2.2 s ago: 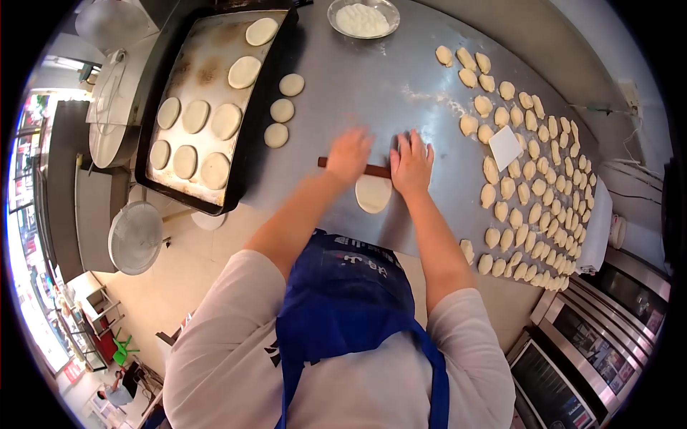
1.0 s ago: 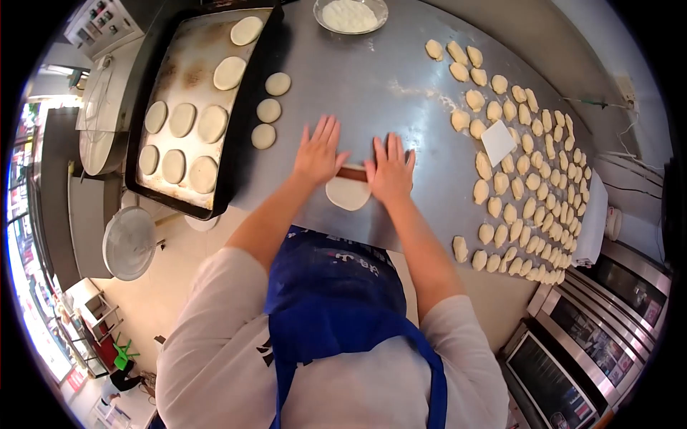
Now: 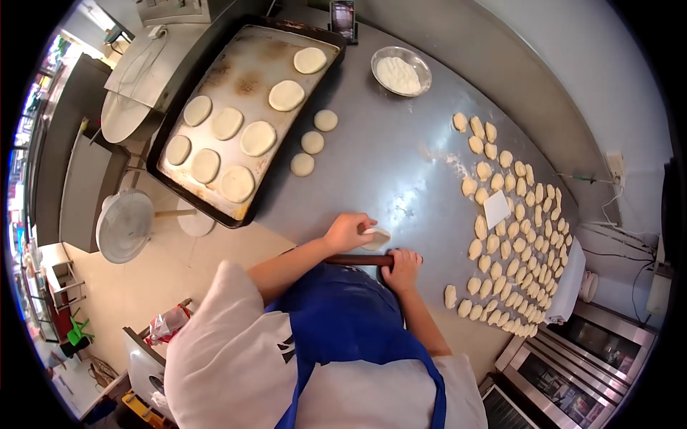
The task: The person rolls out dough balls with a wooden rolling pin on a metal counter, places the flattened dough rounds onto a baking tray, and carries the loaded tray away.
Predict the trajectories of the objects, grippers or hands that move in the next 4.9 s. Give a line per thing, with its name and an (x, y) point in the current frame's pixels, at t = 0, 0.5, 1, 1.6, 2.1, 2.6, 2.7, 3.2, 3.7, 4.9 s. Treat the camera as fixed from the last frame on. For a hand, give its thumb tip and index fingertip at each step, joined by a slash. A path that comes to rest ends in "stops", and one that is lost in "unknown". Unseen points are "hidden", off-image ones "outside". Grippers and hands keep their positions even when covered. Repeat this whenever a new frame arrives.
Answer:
wooden rolling pin: (370, 260) (367, 246) (369, 238) (348, 236) (355, 203) (351, 202) (348, 202) (364, 202) (387, 219) (372, 235)
dough round: (374, 237) (261, 80) (255, 83) stops
dough round: (303, 164) (303, 164) (303, 164) (299, 172) (387, 229) (378, 235) (379, 234) (381, 232) (383, 229) (365, 223)
left hand: (373, 233)/(365, 230) (246, 67)/(259, 69) (303, 120)/(304, 106) (333, 246)/(339, 230) (337, 215)/(341, 200) (331, 221)/(333, 205) (328, 221)/(328, 205) (346, 220)/(348, 204) (375, 216)/(374, 187) (358, 217)/(350, 194)
right hand: (387, 263)/(391, 253) (386, 258)/(392, 250) (375, 244)/(387, 229) (299, 174)/(301, 163) (373, 224)/(379, 220) (356, 223)/(373, 203) (359, 216)/(377, 196) (365, 213)/(378, 192) (405, 207)/(417, 197) (391, 239)/(392, 231)

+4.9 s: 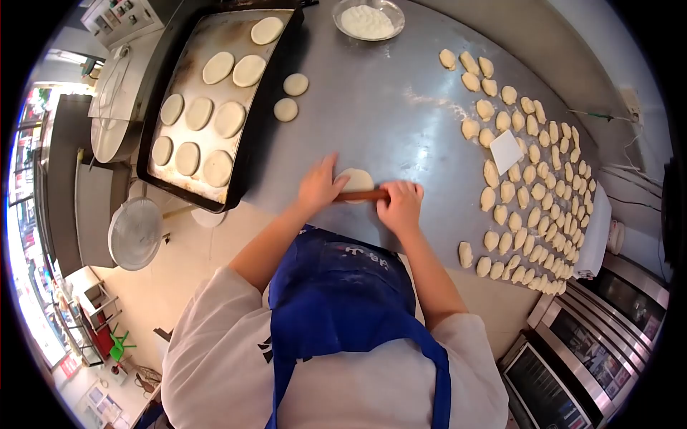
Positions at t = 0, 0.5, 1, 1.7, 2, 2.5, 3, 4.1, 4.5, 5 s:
wooden rolling pin: (363, 195) (362, 170) (362, 170) (361, 234) (353, 178) (350, 199) (377, 186) (381, 203) (359, 190) (338, 181)
dough round: (355, 183) (354, 187) (355, 187) (363, 196) (365, 199) (362, 199) (371, 204) (194, 67) (188, 68) (188, 68)
dough round: (286, 109) (286, 109) (286, 109) (286, 109) (286, 109) (286, 109) (286, 109) (286, 109) (286, 109) (271, 122)
left hand: (345, 179)/(333, 155) (352, 151)/(342, 122) (349, 153)/(345, 130) (359, 191)/(342, 169) (342, 216)/(336, 192) (337, 211)/(338, 194) (373, 177)/(381, 165) (178, 59)/(187, 59) (259, 107)/(260, 88) (339, 211)/(343, 195)
right hand: (385, 197)/(384, 189) (381, 154)/(398, 134) (382, 156)/(395, 136) (383, 236)/(385, 228) (380, 172)/(387, 167) (366, 193)/(377, 179) (395, 179)/(406, 172) (391, 223)/(400, 215) (371, 171)/(378, 161) (272, 125)/(277, 115)

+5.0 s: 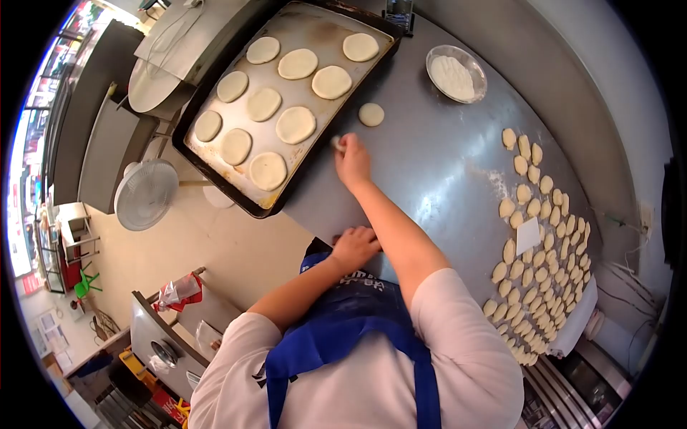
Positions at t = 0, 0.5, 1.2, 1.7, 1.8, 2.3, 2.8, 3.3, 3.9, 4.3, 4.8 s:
wooden rolling pin: (384, 224) (367, 210) (372, 202) (412, 236) (414, 238) (414, 244) (409, 244) (401, 242) (404, 216) (400, 229) (390, 260)
dough round: (338, 144) (409, 234) (410, 235) (418, 233) (417, 233) (417, 229) (420, 229) (398, 231) stops
left hand: (374, 249)/(382, 236) (354, 222)/(360, 204) (355, 218)/(361, 199) (393, 244)/(403, 226) (402, 239)/(411, 217) (392, 255)/(403, 228) (422, 225)/(422, 210) (388, 216)/(384, 192) (398, 196)/(397, 164) (390, 214)/(394, 189) (400, 231)/(398, 221)
right hand: (337, 147)/(346, 139) (395, 225)/(402, 225) (404, 209)/(421, 191) (424, 236)/(433, 234) (429, 243)/(437, 242) (421, 262)/(436, 247) (415, 263)/(429, 249) (420, 252)/(425, 245) (422, 206)/(441, 190) (413, 228)/(434, 211) (399, 271)/(410, 258)

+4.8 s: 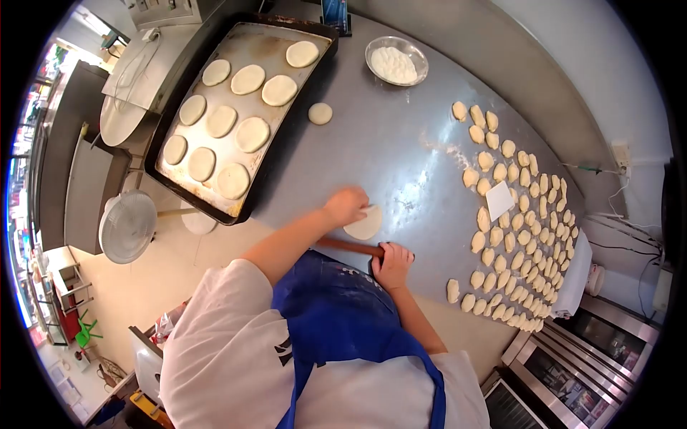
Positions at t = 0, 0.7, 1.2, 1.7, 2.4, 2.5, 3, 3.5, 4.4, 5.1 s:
wooden rolling pin: (362, 248) (369, 239) (365, 230) (356, 227) (354, 208) (358, 204) (360, 200) (384, 238) (381, 230) (388, 217)
dough round: (364, 222) (271, 44) stops
dough round: (320, 113) (320, 113) (320, 113) (320, 113) (388, 235) (389, 235) (390, 234) (391, 233) (387, 241) (380, 229)
left hand: (366, 218)/(363, 208) (257, 32)/(269, 33) (332, 123)/(340, 107) (345, 238)/(350, 222) (349, 218)/(354, 202) (351, 214)/(356, 197) (347, 216)/(350, 197) (365, 239)/(373, 217) (397, 227)/(401, 212) (377, 211)/(374, 184)
right hand: (374, 257)/(381, 242) (382, 252)/(390, 243) (378, 242)/(385, 232) (325, 114)/(335, 106) (384, 229)/(388, 223) (376, 226)/(383, 224) (372, 214)/(389, 194) (397, 243)/(407, 235) (399, 236)/(413, 218) (399, 233)/(403, 224)

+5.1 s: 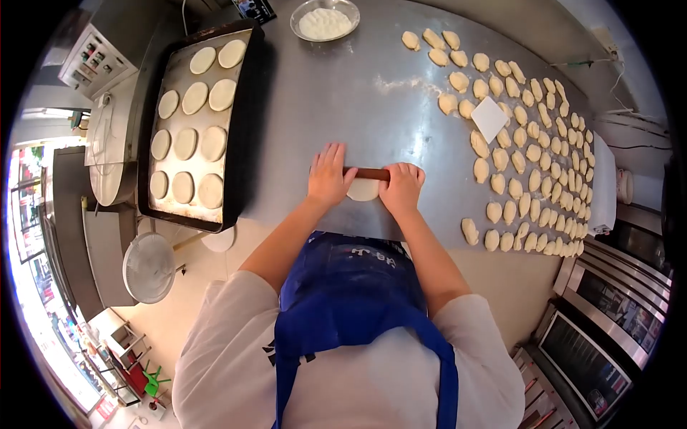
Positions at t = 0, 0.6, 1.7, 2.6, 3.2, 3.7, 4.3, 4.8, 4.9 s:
wooden rolling pin: (368, 173) (365, 193) (364, 215) (361, 176) (357, 220) (361, 197) stops
dough round: (363, 188) (365, 181) (357, 193) (358, 194) (346, 196) (175, 69) stops
left hand: (354, 170)/(340, 144) (347, 212)/(345, 180) (346, 216)/(327, 187) (344, 155)/(340, 135) (335, 189)/(331, 185) (156, 67)/(170, 59) (240, 23)/(244, 15) (265, 21)/(281, 6) (272, 18)/(278, 8)
right hand: (385, 185)/(388, 175) (382, 204)/(393, 180) (377, 214)/(379, 204) (377, 160)/(387, 153) (384, 222)/(386, 211) (382, 220)/(393, 211) (379, 222)/(391, 216) stops

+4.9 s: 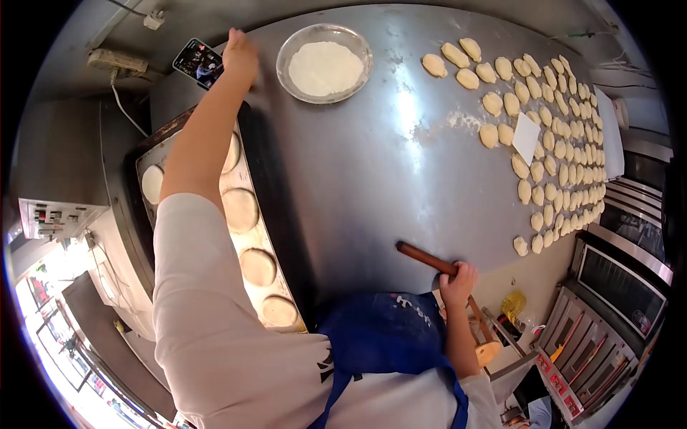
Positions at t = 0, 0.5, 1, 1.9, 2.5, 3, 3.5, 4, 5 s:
wooden rolling pin: (432, 261) (431, 261) (430, 262) (285, 212) (285, 212) (285, 212) hidden hidden hidden
black-rimmed baking tray: (220, 220) (220, 220) (220, 220) (220, 220) (220, 220) (220, 220) (226, 224) (231, 219) (272, 234)
dough round: (201, 220) (201, 220) (201, 220) (201, 220) (201, 220) (201, 220) (201, 220) (199, 219) (280, 233)
dough round: (167, 230) (167, 230) (167, 230) (167, 230) (167, 230) (167, 230) (167, 230) (166, 233) (210, 243)
dough round: (179, 166) (179, 166) (179, 166) (179, 166) (179, 166) (179, 166) (179, 166) (182, 165) (259, 135)
dough round: (153, 183) (153, 183) (153, 183) (153, 183) (153, 183) (153, 183) (153, 183) (153, 185) (189, 159)
left hand: (243, 73)/(243, 55) (221, 66)/(218, 65) (241, 55)/(248, 41) (393, 306)/(378, 292) (425, 318)/(414, 310) (355, 380)/(345, 377) (189, 317)/(176, 315) (192, 304)/(184, 294) (204, 337)/(206, 328)
right hand: (447, 273)/(455, 265) (447, 272)/(455, 265) (448, 273)/(456, 264) (444, 276)/(440, 264) (489, 256)/(486, 253) (413, 319)/(406, 315) (291, 305)/(298, 280) (277, 307)/(305, 280) (390, 353)/(397, 327)

